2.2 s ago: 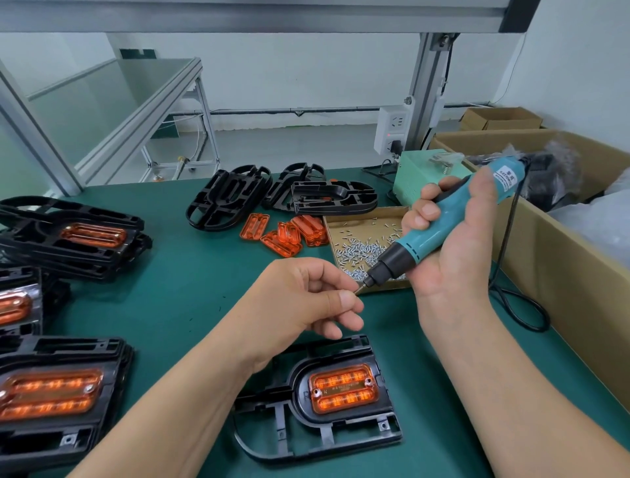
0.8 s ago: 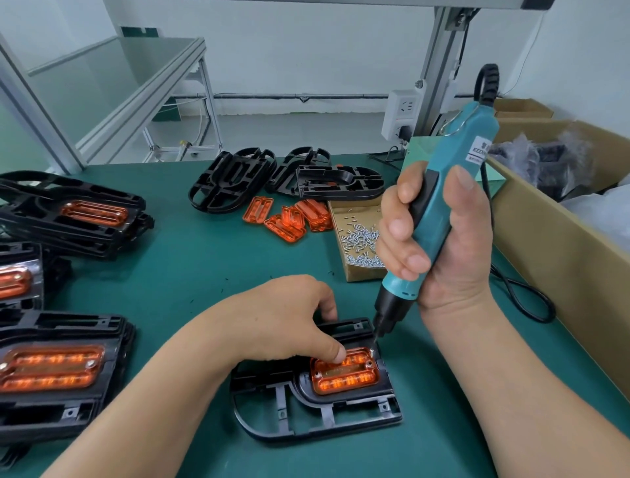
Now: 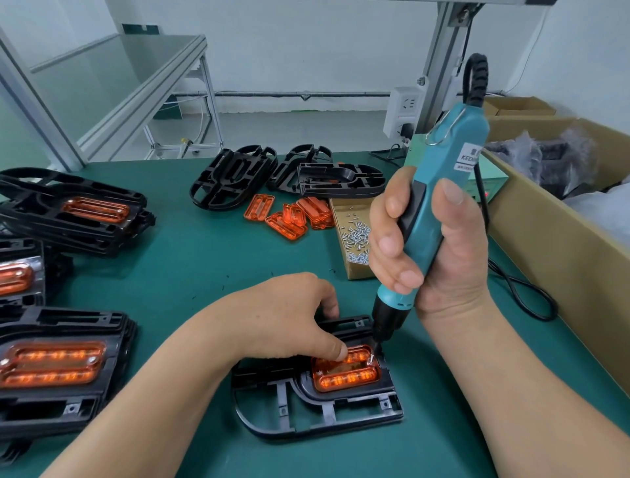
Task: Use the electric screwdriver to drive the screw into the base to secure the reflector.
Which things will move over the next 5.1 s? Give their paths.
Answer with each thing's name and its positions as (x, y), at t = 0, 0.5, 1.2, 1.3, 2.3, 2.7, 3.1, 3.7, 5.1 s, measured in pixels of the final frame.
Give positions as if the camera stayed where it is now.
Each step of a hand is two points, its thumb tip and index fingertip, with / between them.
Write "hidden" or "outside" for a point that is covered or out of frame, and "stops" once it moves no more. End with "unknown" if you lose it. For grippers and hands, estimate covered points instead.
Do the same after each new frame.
teal electric screwdriver: (430, 209) (442, 205) (471, 195) (479, 190) (475, 201) (476, 211) (470, 210) (451, 218) (386, 220)
small silver screw: (371, 359) (370, 355) (368, 322) (370, 318) (364, 283) (375, 309) (377, 341) (372, 360) hidden
left hand: (348, 350)/(336, 317) (361, 350)/(359, 304) (369, 328)/(362, 328) (370, 323)/(362, 323) (360, 288)/(354, 295) (382, 318)/(372, 316) (350, 340)/(351, 303) (351, 360)/(347, 316) (353, 361)/(353, 315)
right hand: (424, 186)/(386, 212) (442, 173)/(399, 203) (493, 150)/(447, 171) (504, 145)/(458, 166) (499, 148)/(469, 173) (494, 165)/(466, 182) (480, 165)/(442, 188) (445, 189)/(404, 208) (346, 237)/(332, 243)

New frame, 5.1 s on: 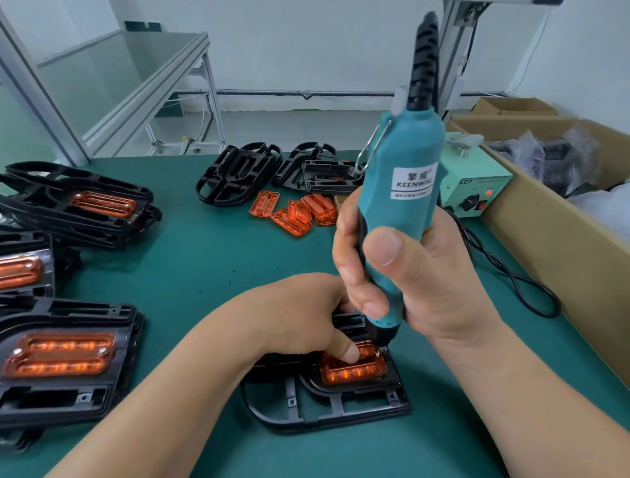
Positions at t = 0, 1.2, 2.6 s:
teal electric screwdriver: (399, 212) (466, 205) (463, 206)
left hand: (359, 354)/(359, 310) (315, 290)/(338, 282) (357, 286)/(364, 274)
right hand: (360, 228)/(343, 235) (494, 158)/(460, 171) (489, 156)/(460, 175)

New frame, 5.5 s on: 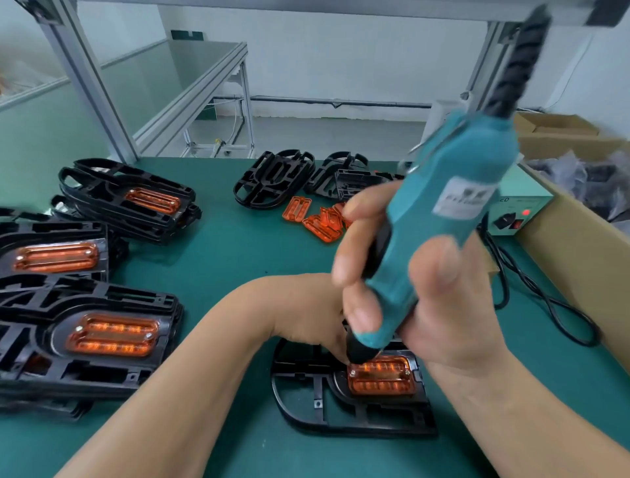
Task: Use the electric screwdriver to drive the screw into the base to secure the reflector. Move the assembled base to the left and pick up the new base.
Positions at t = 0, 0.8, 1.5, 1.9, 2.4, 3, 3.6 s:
teal electric screwdriver: (428, 222) (489, 218) (489, 217) (486, 219) stops
black base with orange reflector: (352, 382) (352, 381) (242, 243) (200, 259) (189, 271) (184, 281) (177, 280)
black base with orange reflector: (133, 193) (133, 193) (133, 193) (163, 185) (212, 202) stops
left hand: (348, 362)/(345, 341) (384, 412)/(381, 335) (251, 268)/(279, 203) (213, 285)/(264, 229) (204, 294)/(263, 246) (193, 308)/(259, 259) (248, 253)/(253, 213)
right hand: (417, 238)/(342, 208) (525, 168)/(479, 180) (523, 169)/(484, 179) (519, 170)/(479, 178) (515, 166)/(475, 176) stops

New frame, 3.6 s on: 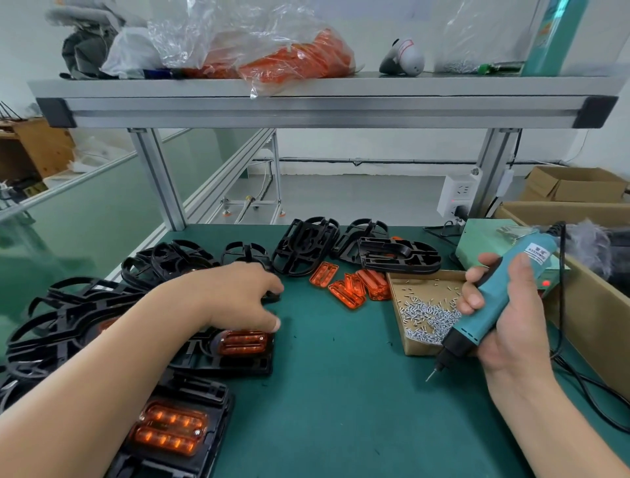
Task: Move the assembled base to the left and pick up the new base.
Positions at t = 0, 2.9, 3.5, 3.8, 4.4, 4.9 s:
black plastic base: (399, 254) (401, 446) (389, 429) stops
orange reflector: (353, 286) (353, 286) (353, 286) (353, 286) (353, 289) (354, 302)
left hand: (282, 323)/(286, 283) outside/(429, 473) (404, 406)/(372, 324) (355, 270)/(337, 277) (330, 283)/(335, 291) (343, 286)/(350, 292)
right hand: (521, 250)/(483, 258) (513, 253)/(475, 261) (515, 253)/(474, 261) (509, 253)/(472, 262) stops

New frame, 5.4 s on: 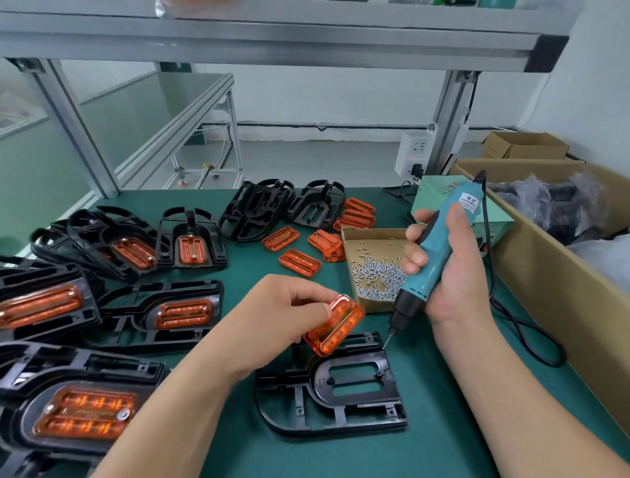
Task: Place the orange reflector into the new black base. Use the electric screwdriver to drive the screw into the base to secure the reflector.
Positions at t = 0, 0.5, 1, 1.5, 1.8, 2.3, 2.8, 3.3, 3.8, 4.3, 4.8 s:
teal electric screwdriver: (434, 251) (432, 250) (434, 251) (433, 251) (434, 250) (445, 249) (475, 245) (477, 247) (476, 245) (473, 247) (466, 246)
orange reflector: (335, 325) (351, 350) (348, 350) (360, 372) (362, 372) (358, 376) stops
left hand: (331, 309)/(352, 300) (347, 329)/(360, 325) (344, 327)/(359, 327) (367, 345)/(370, 358) (367, 345)/(362, 357) (355, 345)/(350, 324) (354, 310)/(351, 301) (385, 291)/(382, 284) (371, 278)/(372, 285) (374, 265)/(378, 277) (338, 238)/(344, 251)
right hand: (452, 205)/(417, 217) (448, 207)/(413, 219) (448, 206)/(413, 220) (447, 207)/(413, 220) (447, 207)/(413, 220) (463, 205)/(429, 215) (502, 203)/(469, 211) (504, 205)/(472, 212) (501, 205)/(470, 213) (496, 205)/(465, 212) (490, 204)/(459, 212)

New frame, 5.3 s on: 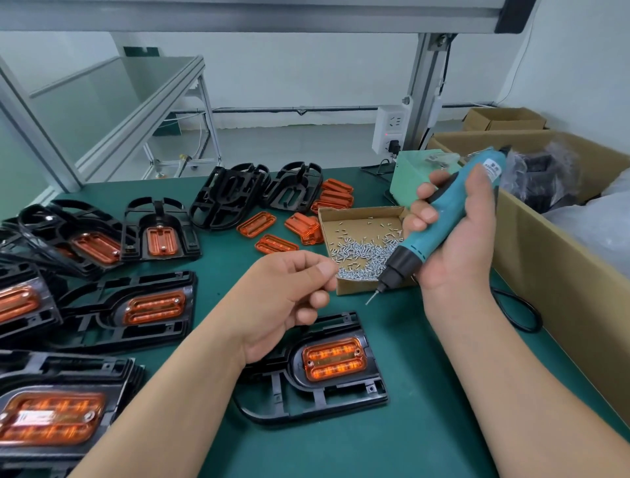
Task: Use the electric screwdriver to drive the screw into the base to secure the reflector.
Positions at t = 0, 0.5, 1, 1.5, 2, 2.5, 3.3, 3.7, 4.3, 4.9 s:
teal electric screwdriver: (441, 217) (453, 217) (451, 217) (432, 225) (435, 221) (439, 216) (414, 221) (407, 222) (387, 229) (403, 227)
small silver screw: (336, 271) (357, 299) (357, 297) (351, 294) (355, 303) (365, 322) (358, 349) (356, 353) hidden hidden
left hand: (329, 271)/(335, 278) (347, 303)/(359, 300) (349, 301)/(362, 291) (342, 298)/(353, 286) (346, 307)/(353, 291) (332, 297)/(325, 295) (335, 348)/(320, 315) (336, 348)/(319, 315) (338, 350)/(317, 322) (337, 349)/(317, 327)
right hand: (468, 171)/(432, 182) (489, 171)/(454, 181) (484, 172)/(452, 184) (457, 178)/(432, 196) (448, 179)/(429, 192) (453, 171)/(429, 185) (412, 184)/(386, 198) (400, 196)/(372, 206) (346, 240)/(337, 236) (391, 212)/(354, 206)

